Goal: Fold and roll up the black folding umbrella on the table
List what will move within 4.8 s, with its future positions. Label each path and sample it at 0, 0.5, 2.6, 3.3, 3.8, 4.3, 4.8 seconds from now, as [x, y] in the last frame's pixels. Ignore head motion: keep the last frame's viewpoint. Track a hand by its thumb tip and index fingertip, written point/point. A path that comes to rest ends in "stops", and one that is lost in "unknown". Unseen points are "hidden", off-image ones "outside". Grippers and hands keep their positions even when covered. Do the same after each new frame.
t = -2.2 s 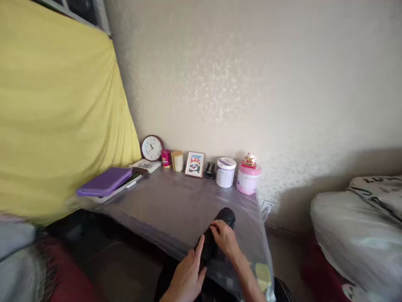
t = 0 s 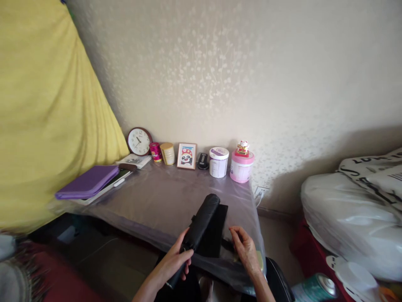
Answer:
black folding umbrella: [204, 225] [200, 219] [221, 215] [223, 220] [216, 216] [220, 222] [223, 224]
left hand: [193, 249]/[188, 229] [176, 243]/[176, 221] [198, 245]/[184, 262] [214, 244]/[211, 244] [210, 244]/[207, 230] [206, 244]/[204, 232] [205, 250]/[203, 229]

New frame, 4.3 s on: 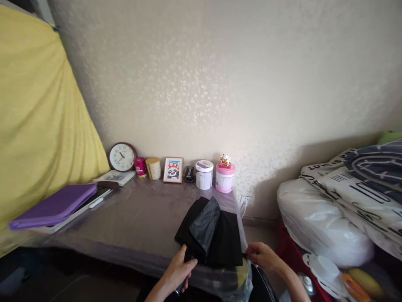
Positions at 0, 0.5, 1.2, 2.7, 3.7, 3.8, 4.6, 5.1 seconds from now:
black folding umbrella: [207, 232] [210, 234] [212, 240] [213, 236] [215, 245] [216, 244] [213, 234] [213, 235]
left hand: [194, 257]/[191, 246] [193, 264]/[191, 242] [191, 267]/[189, 240] [197, 276]/[196, 244] [204, 276]/[194, 245] [204, 275]/[194, 244] [206, 267]/[194, 244] [206, 270]/[193, 246]
right hand: [251, 257]/[248, 258] [240, 218]/[235, 217] [207, 212]/[204, 215] [217, 240]/[212, 238] [209, 207]/[210, 212] [212, 204]/[212, 208] [232, 231]/[233, 228] [201, 217]/[202, 213]

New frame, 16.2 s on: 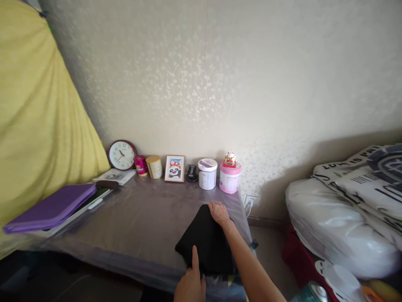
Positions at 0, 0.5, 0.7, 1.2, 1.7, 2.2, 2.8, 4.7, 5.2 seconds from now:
black folding umbrella: [207, 241] [210, 240] [210, 240] [209, 240] [206, 241] [206, 241] [206, 240] hidden [220, 245]
right hand: [210, 204]/[208, 204] [240, 229]/[236, 230] [237, 227]/[233, 230] [238, 226]/[235, 232] [218, 213]/[216, 211] [200, 215]/[203, 209] [199, 223]/[195, 220] unknown

